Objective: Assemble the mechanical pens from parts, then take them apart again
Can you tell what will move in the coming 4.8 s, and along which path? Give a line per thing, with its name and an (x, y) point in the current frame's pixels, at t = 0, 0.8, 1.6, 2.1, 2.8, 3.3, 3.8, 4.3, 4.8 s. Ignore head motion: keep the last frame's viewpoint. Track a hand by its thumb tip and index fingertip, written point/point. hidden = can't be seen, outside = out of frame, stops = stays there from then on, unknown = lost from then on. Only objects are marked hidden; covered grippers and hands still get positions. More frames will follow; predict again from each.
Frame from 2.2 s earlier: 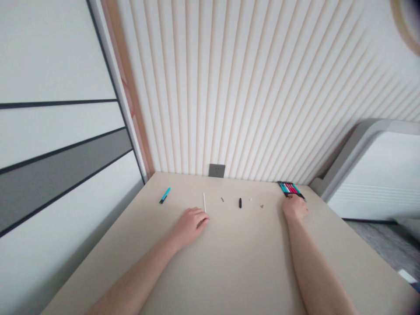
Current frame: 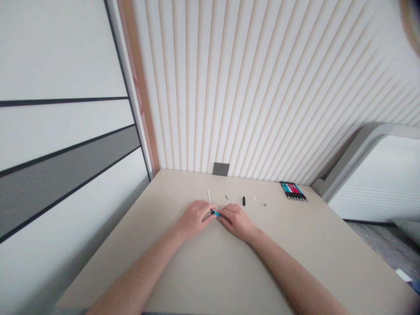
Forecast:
turquoise pen barrel: (216, 214) (215, 214) (216, 215) (217, 213) (217, 211) (218, 213) (214, 205) (216, 208) (211, 199)
left hand: (214, 216)/(216, 211) (214, 214)/(215, 209) (213, 213)/(215, 209) (212, 214)/(216, 210) (210, 214)/(215, 212) (211, 216)/(215, 215) (209, 210)/(213, 207) (209, 210)/(214, 207) (202, 201)/(207, 202)
right hand: (220, 219)/(217, 216) (226, 210)/(222, 206) (236, 203)/(231, 200) (257, 197)/(255, 198) (227, 213)/(222, 210) (225, 218)/(220, 209) (227, 212)/(223, 211) (228, 210)/(224, 208) (210, 225)/(208, 223)

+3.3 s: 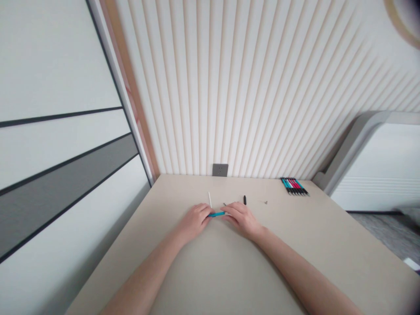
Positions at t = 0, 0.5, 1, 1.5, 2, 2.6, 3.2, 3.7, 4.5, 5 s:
turquoise pen barrel: (217, 214) (212, 207) (214, 209) (209, 201) (209, 203) (208, 205) (210, 206) (203, 200) (211, 204) (213, 205)
white pen refill: (210, 199) (210, 199) (210, 199) (212, 205) (215, 210) (222, 205) (221, 205) (225, 205) (225, 205) (227, 202)
small metal spring: (224, 204) (224, 204) (224, 204) (224, 204) (224, 204) (224, 204) (224, 204) (239, 202) (253, 200) (252, 200)
left hand: (211, 217)/(215, 216) (209, 211)/(212, 209) (209, 212)/(214, 209) (202, 204)/(207, 203) (202, 205)/(207, 205) (202, 207)/(206, 207) (202, 206)/(207, 208) (196, 203)/(201, 205) (203, 206)/(208, 207) (207, 209)/(211, 208)
right hand: (225, 218)/(220, 210) (227, 212)/(224, 212) (228, 210)/(224, 209) (210, 227)/(209, 225) (222, 215)/(220, 216) (231, 205)/(230, 208) (226, 202)/(222, 200) (224, 192)/(217, 190) (253, 198)/(250, 197) (236, 203)/(229, 199)

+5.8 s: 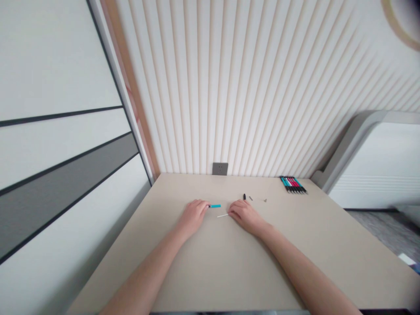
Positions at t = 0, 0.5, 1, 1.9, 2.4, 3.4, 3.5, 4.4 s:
white pen refill: (224, 215) (226, 206) (226, 209) (228, 204) (228, 206) (223, 203) (223, 203) (225, 205)
right hand: (230, 213)/(229, 215) (234, 207)/(232, 210) (231, 209)/(229, 211) (234, 205)/(232, 208) (233, 208)/(228, 205) (246, 197)/(241, 198) (242, 199)/(237, 200) (234, 207)/(228, 206)

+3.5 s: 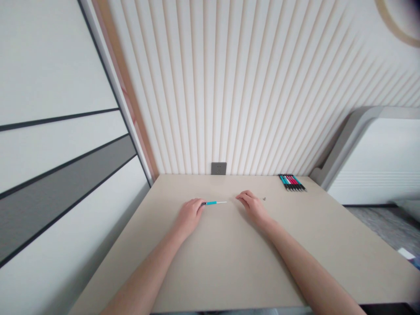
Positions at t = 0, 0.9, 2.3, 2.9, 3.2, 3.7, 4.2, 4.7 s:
right hand: (241, 198)/(236, 200) (233, 206)/(227, 205) (235, 200)/(235, 199) (236, 199)/(235, 199) (235, 199)/(235, 200) (231, 208)/(231, 209) stops

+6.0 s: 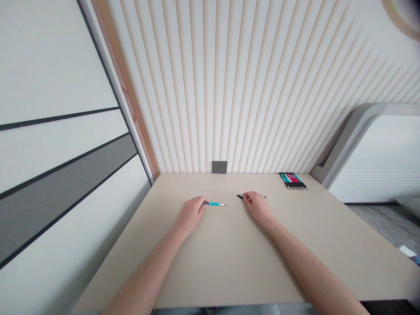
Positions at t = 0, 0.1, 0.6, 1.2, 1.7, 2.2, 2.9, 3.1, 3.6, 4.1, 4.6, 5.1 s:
turquoise pen barrel: (211, 204) (211, 204) (209, 201) (211, 202) (214, 206) (215, 208) (220, 208) (220, 207) (220, 207) (220, 205) stops
black pen grip: (240, 197) (240, 197) (233, 199) (230, 201) (229, 206) (228, 209) (234, 209) (234, 208) (234, 206) (235, 205) (232, 203) (234, 201)
right hand: (246, 199)/(243, 198) (246, 199)/(243, 199) (240, 200)/(236, 200) (236, 202)/(233, 202) (232, 208)/(226, 206) (231, 212)/(223, 210) (231, 211)/(225, 210) (231, 210)/(225, 209) (231, 208)/(229, 208) (232, 208)/(229, 206) (235, 203)/(230, 202) (240, 197)/(234, 205)

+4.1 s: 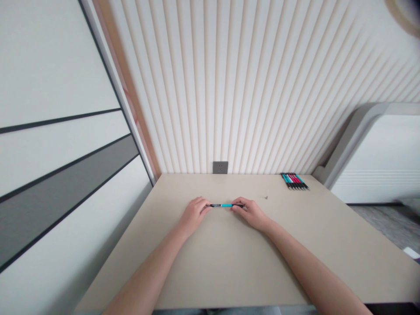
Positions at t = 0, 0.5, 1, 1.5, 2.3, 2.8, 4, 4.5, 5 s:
silver pen tip: (266, 198) (266, 198) (266, 198) (266, 198) (266, 198) (266, 198) (242, 200) stops
right hand: (233, 208)/(230, 206) (236, 203)/(231, 202) (241, 197)/(236, 205) (240, 199)/(241, 212) (238, 203)/(236, 202) (245, 195)/(241, 200) (243, 201)/(240, 200) (241, 202)/(239, 202) (240, 199)/(243, 211)

